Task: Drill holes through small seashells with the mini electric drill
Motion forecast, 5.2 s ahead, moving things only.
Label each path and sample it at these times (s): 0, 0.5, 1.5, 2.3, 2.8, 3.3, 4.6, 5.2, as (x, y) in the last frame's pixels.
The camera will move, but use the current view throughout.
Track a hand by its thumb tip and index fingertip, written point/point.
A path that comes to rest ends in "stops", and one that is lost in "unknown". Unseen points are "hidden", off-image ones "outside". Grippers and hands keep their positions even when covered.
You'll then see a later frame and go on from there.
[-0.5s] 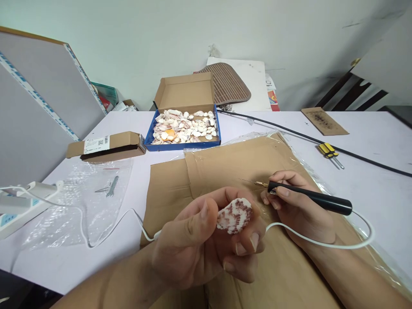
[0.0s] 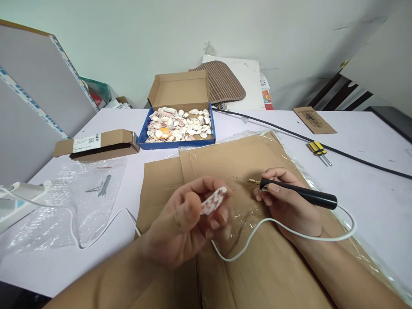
small red-and-white scallop shell: (214, 201) (211, 187) (229, 194) (234, 198) (234, 198) (232, 197) (222, 189) (222, 187)
black mini electric drill: (297, 192) (304, 198) (316, 196) (316, 202) (317, 202) (315, 211) (334, 220) (348, 226)
white inline power switch on cord: hidden hidden hidden (174, 242) (170, 247) (159, 273) stops
left hand: (194, 189)/(229, 201) (220, 191)/(210, 187) (234, 199)/(226, 191) (177, 247)/(169, 249) (174, 260)/(169, 247) (234, 206)/(225, 195) (221, 197)/(222, 182) (220, 194)/(223, 181)
right hand: (263, 184)/(265, 178) (268, 190)/(271, 183) (278, 189)/(281, 181) (275, 193)/(281, 186) (279, 193)/(282, 186) (288, 194)/(278, 177) (344, 219)/(288, 185) (401, 224)/(290, 169)

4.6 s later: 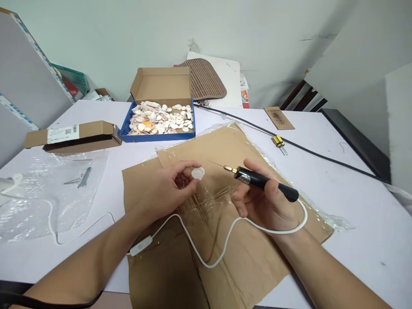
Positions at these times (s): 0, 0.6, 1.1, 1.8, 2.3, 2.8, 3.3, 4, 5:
black mini electric drill: (266, 184) (274, 187) (265, 194) (245, 198) (240, 196) stops
right hand: (268, 180)/(243, 164) (295, 179)/(245, 152) (230, 180)/(241, 172) (219, 190)/(227, 185) (215, 189)/(223, 185) stops

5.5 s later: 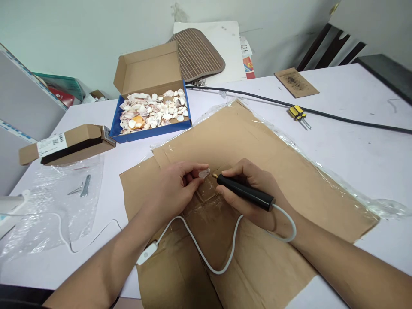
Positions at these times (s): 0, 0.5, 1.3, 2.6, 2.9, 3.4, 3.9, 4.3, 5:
small red-and-white scallop shell: (204, 173) (211, 175) (212, 170) (205, 177) (205, 178) (203, 181) (208, 195) (218, 194) (215, 182)
black mini electric drill: (244, 191) (253, 196) (270, 197) (277, 207) (279, 208) (326, 232) (304, 204) (272, 196) (285, 184)
white inline power switch on cord: (147, 253) (147, 253) (142, 258) (144, 266) stops
left hand: (200, 177)/(209, 169) (197, 176)/(197, 161) (150, 246)/(146, 256) (208, 186)/(211, 167) (208, 187)/(213, 171) (214, 192)/(200, 179) (229, 200)/(207, 192) (224, 194)/(219, 189) (216, 188)/(214, 176)
right hand: (219, 187)/(226, 180) (223, 188)/(230, 182) (231, 186)/(242, 183) (230, 202)/(245, 192) (232, 201)/(246, 192) (259, 215)/(273, 202) (256, 182)/(244, 164) (227, 189)/(231, 165) (247, 171)/(241, 156)

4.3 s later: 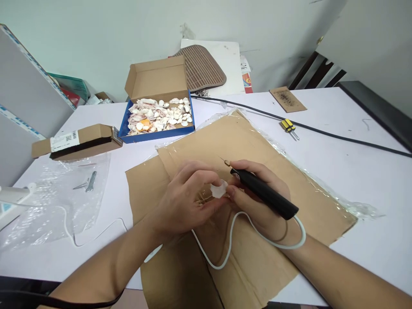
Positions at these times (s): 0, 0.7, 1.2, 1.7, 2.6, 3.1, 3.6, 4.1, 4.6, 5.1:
small red-and-white scallop shell: (219, 190) (216, 181) (216, 182) (217, 184) (218, 184) (218, 184) (218, 184) (218, 185) (211, 182) (219, 184)
black mini electric drill: (264, 191) (275, 182) (270, 179) (267, 177) (268, 175) (270, 177) (264, 172) (276, 174) (293, 169) (298, 183)
left hand: (224, 191)/(220, 185) (217, 186)/(215, 175) (215, 188)/(215, 177) (217, 190)/(217, 178) (150, 249)/(152, 247) (152, 244)/(152, 250) (190, 198)/(186, 197) (214, 189)/(218, 184) (210, 186)/(210, 178) (216, 189)/(217, 179)
right hand: (227, 186)/(231, 165) (244, 171)/(239, 159) (243, 168)/(240, 156) (240, 167)/(238, 156) (253, 160)/(238, 155) (263, 159)/(236, 155) (244, 161)/(239, 153) (249, 163)/(249, 155) (252, 156)/(249, 150) (250, 178)/(252, 164)

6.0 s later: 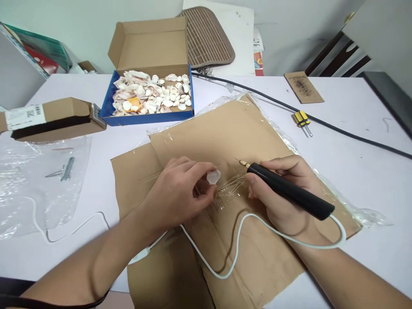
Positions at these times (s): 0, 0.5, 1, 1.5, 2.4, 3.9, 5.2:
small red-and-white scallop shell: (214, 177) (209, 180) (190, 163) (203, 179) stops
black mini electric drill: (290, 189) (287, 194) (282, 199) (272, 203) (268, 200) (262, 200) (262, 199)
left hand: (209, 181)/(214, 173) (203, 184)/(211, 175) (188, 170)/(188, 160) (200, 184)/(202, 179) stops
right hand: (245, 175)/(262, 170) (242, 176)/(254, 170) (238, 183)/(250, 178) (231, 191)/(242, 185) (230, 189)/(240, 191) (227, 190)/(235, 189) (226, 190)/(236, 190)

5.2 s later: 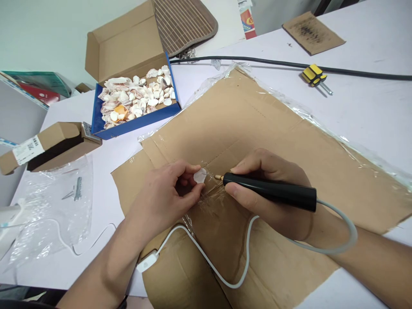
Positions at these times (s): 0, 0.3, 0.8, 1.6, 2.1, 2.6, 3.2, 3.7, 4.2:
black mini electric drill: (268, 190) (268, 190) (268, 190) (268, 190) (268, 190) (268, 190) (269, 190) (332, 170) (364, 180)
left hand: (198, 183)/(199, 173) (198, 183)/(199, 174) (198, 183)/(199, 175) (198, 183)/(200, 174) (199, 183)/(200, 174) (199, 183)/(200, 174) (199, 183)/(201, 173) (205, 184)/(201, 169) (197, 191)/(185, 166)
right hand: (225, 185)/(236, 183) (226, 185)/(237, 183) (225, 185)/(236, 182) (226, 185)/(236, 183) (225, 185)/(236, 183) (225, 185)/(236, 183) (226, 185)/(237, 183) (255, 160)/(280, 154) (336, 171)/(287, 176)

